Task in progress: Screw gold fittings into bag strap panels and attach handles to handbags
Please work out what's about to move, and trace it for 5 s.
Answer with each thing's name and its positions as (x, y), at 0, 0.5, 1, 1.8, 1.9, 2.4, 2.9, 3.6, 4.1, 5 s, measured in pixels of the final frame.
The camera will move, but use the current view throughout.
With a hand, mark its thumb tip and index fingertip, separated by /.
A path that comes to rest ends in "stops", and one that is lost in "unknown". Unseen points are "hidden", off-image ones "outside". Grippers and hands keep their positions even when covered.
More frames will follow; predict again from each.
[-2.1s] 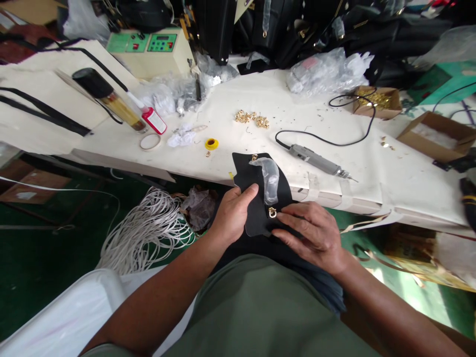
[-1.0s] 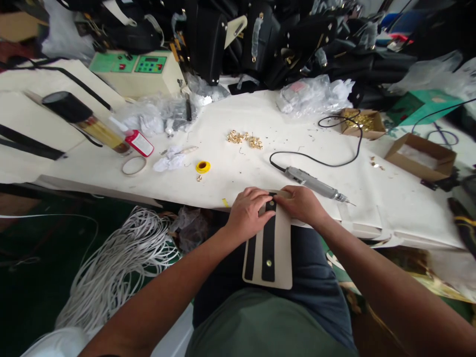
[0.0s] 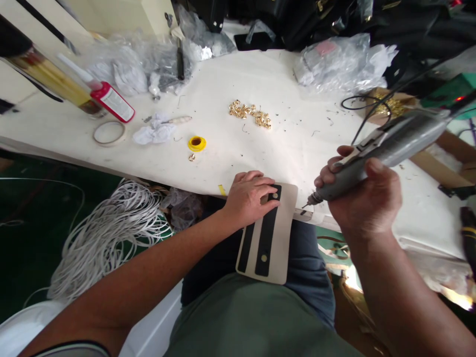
grey corded electric screwdriver: (383, 154) (336, 158) (328, 160) (330, 174) (329, 179) (327, 181) (327, 180) (324, 178) (320, 176) (320, 178)
right hand: (366, 160)/(343, 155) (291, 162)/(305, 179) (280, 169)/(287, 176) (286, 173)/(297, 181) (288, 176)/(301, 184) (291, 179)/(300, 181) (285, 181)/(292, 186) (284, 178)/(294, 183) (281, 178)/(291, 186) (281, 175)/(294, 183)

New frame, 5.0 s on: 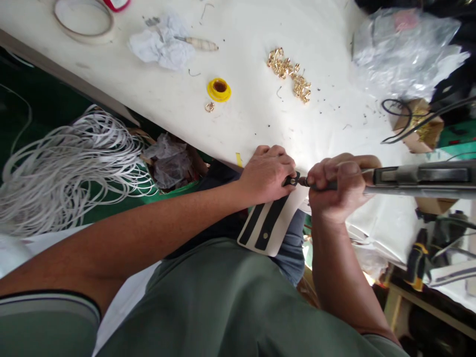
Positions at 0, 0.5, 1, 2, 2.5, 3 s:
beige and black strap panel: (272, 214) (271, 213) (271, 212) (274, 197) (284, 185) (277, 228)
grey corded electric screwdriver: (405, 180) (401, 171) (405, 173) (342, 162) (339, 178) (339, 178)
left hand: (292, 186)/(293, 179) (293, 186)/(293, 178) (293, 186)/(293, 177) (284, 191)/(287, 178) (277, 188)/(282, 175) (291, 197)/(289, 181)
right hand: (340, 163)/(345, 176) (344, 160)/(350, 173) (346, 160)/(348, 172) (332, 161)/(331, 155) unknown

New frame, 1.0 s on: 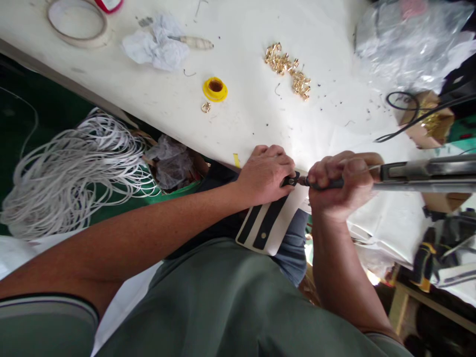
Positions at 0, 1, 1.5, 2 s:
beige and black strap panel: (271, 213) (274, 198) (284, 185) (276, 230)
grey corded electric screwdriver: (408, 176) (343, 161) (341, 177) (341, 177)
left hand: (292, 186)/(293, 178) (284, 191)/(287, 179) (277, 188)/(282, 175) (290, 198)/(288, 183)
right hand: (345, 161)/(348, 173) (334, 160)/(333, 154) unknown

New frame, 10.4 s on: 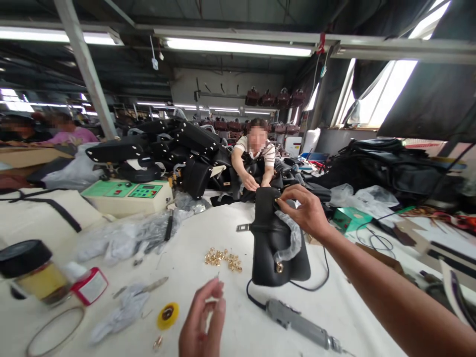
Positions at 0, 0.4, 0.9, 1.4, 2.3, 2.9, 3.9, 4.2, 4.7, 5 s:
black handbag with plastic-wrapped handle: (277, 238) outside hidden hidden hidden hidden hidden hidden hidden hidden
right hand: (280, 201)/(281, 204) (322, 330)/(325, 343) outside outside outside unknown

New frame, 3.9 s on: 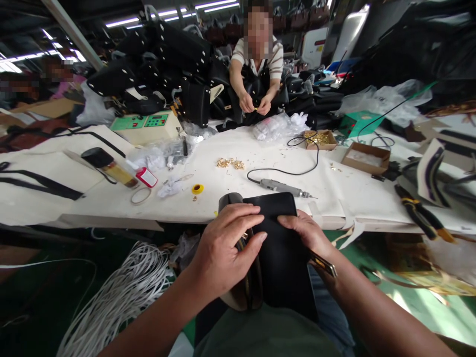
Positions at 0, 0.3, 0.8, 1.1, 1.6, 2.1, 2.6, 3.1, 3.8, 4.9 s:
black handbag with plastic-wrapped handle: (269, 253) (263, 247) (271, 260) (274, 272) (277, 278) (277, 275) (276, 270) (278, 265) (272, 241) (264, 236)
left hand: (259, 232)/(266, 219) (253, 220)/(264, 199) (247, 233)/(264, 240) (252, 244)/(264, 252) (256, 249)/(268, 262) (253, 253)/(266, 265) (256, 248)/(267, 259) (258, 238)/(269, 249) unknown
right hand: (277, 220)/(271, 221) (265, 240)/(254, 220) (259, 285)/(268, 227) (275, 279)/(266, 240) (273, 257)/(264, 257) (276, 261)/(267, 258) (275, 258)/(267, 255) (284, 253)/(274, 236) (284, 222)/(282, 220) (274, 229)/(273, 231)

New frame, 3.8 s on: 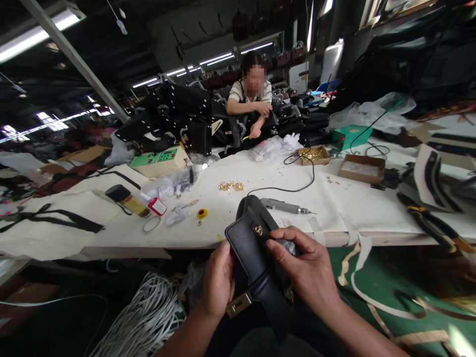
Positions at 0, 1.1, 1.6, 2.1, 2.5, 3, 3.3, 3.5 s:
black handbag with plastic-wrapped handle: (260, 263) (257, 258) (261, 253) (260, 254) (266, 282) (267, 278) stops
right hand: (269, 243)/(271, 241) (266, 250)/(266, 253) (267, 248)/(267, 250) (270, 253)/(267, 254) (276, 255)/(271, 251) (276, 254)/(273, 251) (279, 253)/(271, 250) (272, 250)/(267, 246)

